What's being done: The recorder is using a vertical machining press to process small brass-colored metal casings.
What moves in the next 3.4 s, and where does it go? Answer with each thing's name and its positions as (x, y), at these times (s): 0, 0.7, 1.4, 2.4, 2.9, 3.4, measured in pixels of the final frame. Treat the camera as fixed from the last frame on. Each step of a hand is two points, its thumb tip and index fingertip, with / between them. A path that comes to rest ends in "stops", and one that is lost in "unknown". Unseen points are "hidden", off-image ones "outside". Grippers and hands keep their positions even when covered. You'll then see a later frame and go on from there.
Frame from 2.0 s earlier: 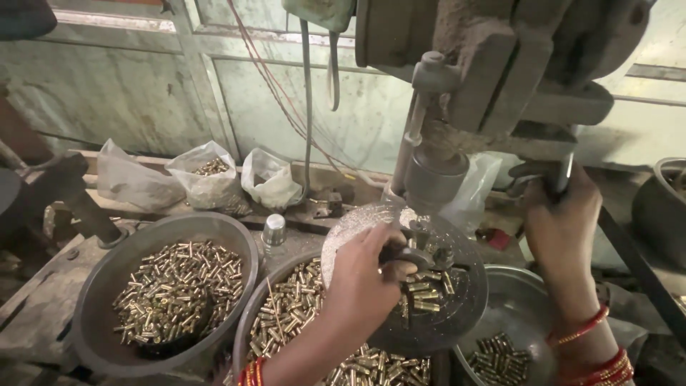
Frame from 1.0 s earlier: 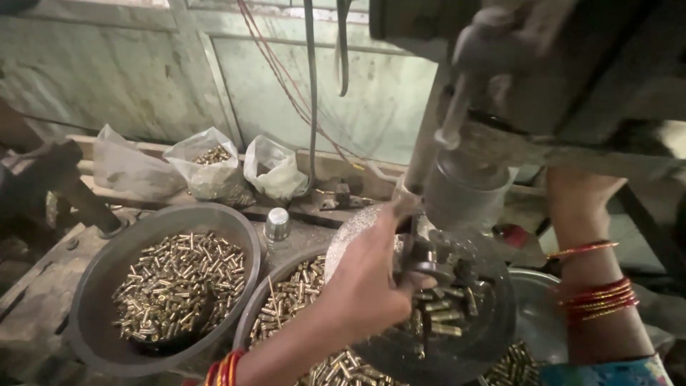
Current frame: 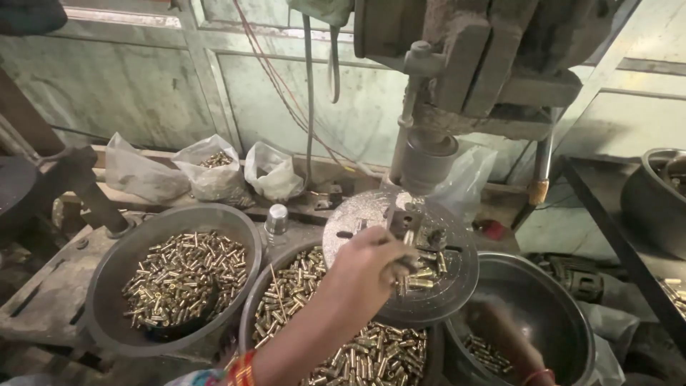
round dark metal holder: (403, 261) (371, 258) (404, 269) (401, 277) (403, 262) (398, 243)
small brass casing: hidden hidden (434, 272) (429, 281) (428, 260) (423, 255)
left hand: (401, 260)/(416, 253) (362, 262)/(376, 246) (404, 278)/(412, 261) (403, 285)/(414, 269) (397, 268)/(407, 255) (383, 249)/(398, 231)
right hand: (468, 311)/(461, 306) (475, 323)/(473, 315) (439, 274)/(433, 254) (444, 280)/(438, 273) (429, 264)/(422, 255) (440, 260)/(438, 243)

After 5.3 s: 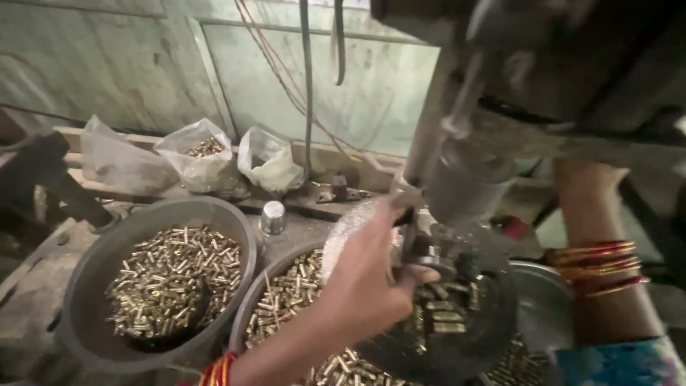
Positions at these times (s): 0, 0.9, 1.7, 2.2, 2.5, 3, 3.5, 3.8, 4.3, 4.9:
round dark metal holder: (427, 265) (420, 258) (417, 282) (444, 302) (439, 297) (429, 280) (418, 272) (418, 273) (421, 271) (402, 260)
small brass casing: hidden hidden hidden (474, 296) (469, 303) (460, 292) (448, 276) (447, 278) hidden hidden
left hand: (427, 268)/(411, 196) (412, 269)/(429, 244) (427, 297)/(437, 273) (450, 318)/(466, 288) (442, 306)/(459, 284) (432, 289)/(439, 274) (400, 276)/(423, 257) (412, 276)/(416, 261) (413, 276)/(418, 258) (396, 261)/(408, 254)
right hand: (577, 117)/(593, 102) (486, 335)/(483, 330) (488, 321)/(479, 309) (483, 304)/(484, 287) (480, 303)/(482, 290) (468, 290)/(470, 261) (466, 273)/(474, 245) stops

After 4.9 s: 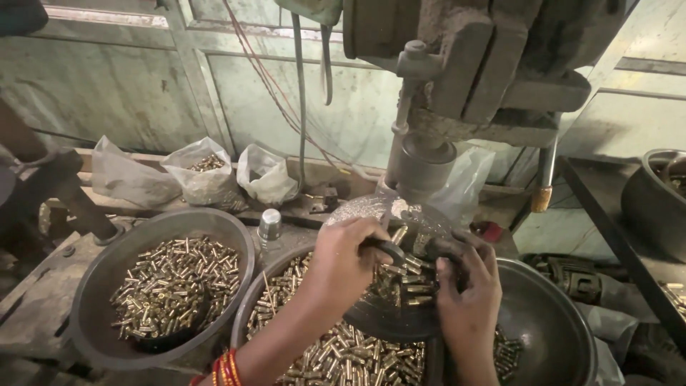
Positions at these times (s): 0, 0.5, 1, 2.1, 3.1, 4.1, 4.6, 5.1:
round dark metal holder: (386, 250) (404, 246) (406, 248) (402, 247) (378, 254) (403, 286) (402, 287) (390, 240)
small brass casing: hidden hidden hidden hidden (502, 291) (431, 282) (426, 285) (421, 249)
left hand: (381, 251)/(390, 244) (392, 246)/(389, 225) (411, 254)/(387, 186) (398, 251)/(407, 232) (388, 270)/(393, 249) (406, 303)/(416, 277) (395, 297)/(411, 270) (389, 249)/(398, 227)
right hand: (441, 261)/(445, 240) (440, 262)/(442, 241) (524, 227)/(562, 194) (470, 307)/(465, 293) (507, 299)/(503, 283) (447, 277)/(447, 270) (438, 273)/(432, 269) (436, 264)/(435, 247)

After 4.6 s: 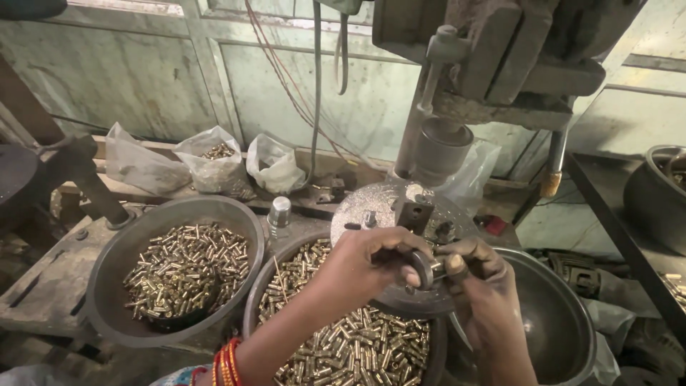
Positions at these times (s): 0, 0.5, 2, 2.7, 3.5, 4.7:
round dark metal holder: (419, 268) (405, 225) (417, 225) (410, 227) (398, 246) (419, 296)
steel press lever with brown tip: (556, 158) (556, 158) (574, 160) (549, 145) stops
small brass casing: (438, 268) (433, 235) hidden hidden hidden hidden
small brass casing: hidden hidden hidden hidden (487, 258) (432, 259)
left hand: (412, 278)/(428, 252) (405, 233)/(413, 213) (412, 235)/(422, 206) (399, 234)/(417, 214) (404, 267)/(412, 242) (418, 310)/(426, 291)
right hand: (451, 256)/(445, 253) (448, 249)/(447, 233) (521, 202)/(514, 187) (448, 323)/(443, 308) (490, 274)/(498, 254) (446, 258)/(444, 252)

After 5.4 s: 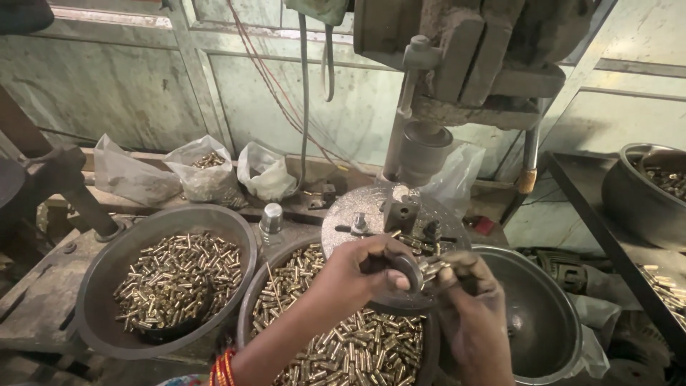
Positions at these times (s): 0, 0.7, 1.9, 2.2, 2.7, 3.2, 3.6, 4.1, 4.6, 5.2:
round dark metal holder: (405, 272) (394, 233) (402, 228) (403, 229) (402, 230) (408, 229) (404, 230) (408, 236) (383, 237) (422, 254)
small brass casing: (431, 270) (424, 246) hidden hidden hidden hidden hidden hidden hidden hidden
left hand: (404, 282)/(415, 263) (391, 244)/(395, 226) (392, 232)/(384, 210) (393, 229)/(382, 175) (388, 235)/(386, 177) (395, 237)/(397, 184) (391, 229)/(389, 200) (408, 240)/(416, 222) (392, 252)/(397, 228) (423, 262)/(428, 250)
right hand: (444, 270)/(445, 262) (436, 260)/(435, 243) (441, 265)/(437, 250) (538, 212)/(579, 186) (513, 158)/(538, 141) (517, 115)/(521, 100) (506, 178)/(507, 169) (452, 326)/(453, 329) (475, 287)/(470, 277) (454, 261)/(457, 251)

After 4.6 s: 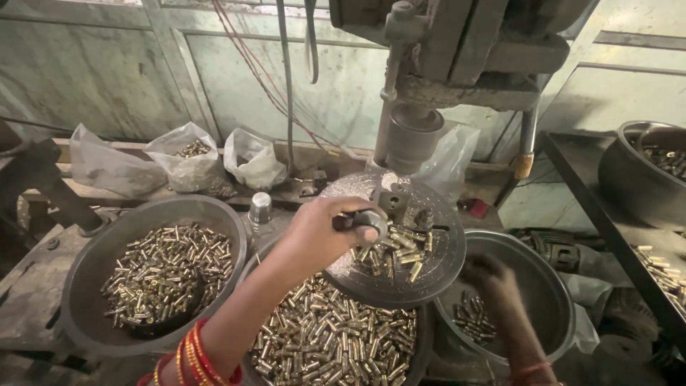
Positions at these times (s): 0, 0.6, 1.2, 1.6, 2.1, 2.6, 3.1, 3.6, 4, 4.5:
round dark metal holder: (368, 224) (408, 241) (379, 222) (398, 223) (398, 221) (395, 221) (395, 217) (365, 237) (334, 218) (315, 243)
steel press lever with brown tip: (527, 138) (527, 138) (527, 138) (527, 138) (527, 138) (522, 132) (519, 127) (522, 134) stops
small pile of brass casings: (398, 252) (398, 252) (398, 252) (398, 252) (398, 252) (398, 252) (398, 252) (398, 254) (365, 247) (334, 270)
left hand: (378, 239)/(382, 214) (409, 249)/(416, 236) (374, 231)/(380, 214) (385, 229)/(389, 214) (386, 220)/(369, 159) (380, 224)/(374, 168) (381, 224)/(393, 203) (375, 246)/(380, 232) (337, 224)/(334, 205) (318, 241)/(319, 233)
right hand: (467, 269)/(462, 259) (442, 247)/(446, 235) (431, 244)/(432, 221) (430, 245)/(427, 229) (479, 214)/(503, 198) (527, 94)/(515, 71) (501, 130)/(505, 116) (432, 237)/(430, 219) (389, 238)/(401, 219) (356, 249)/(353, 228)

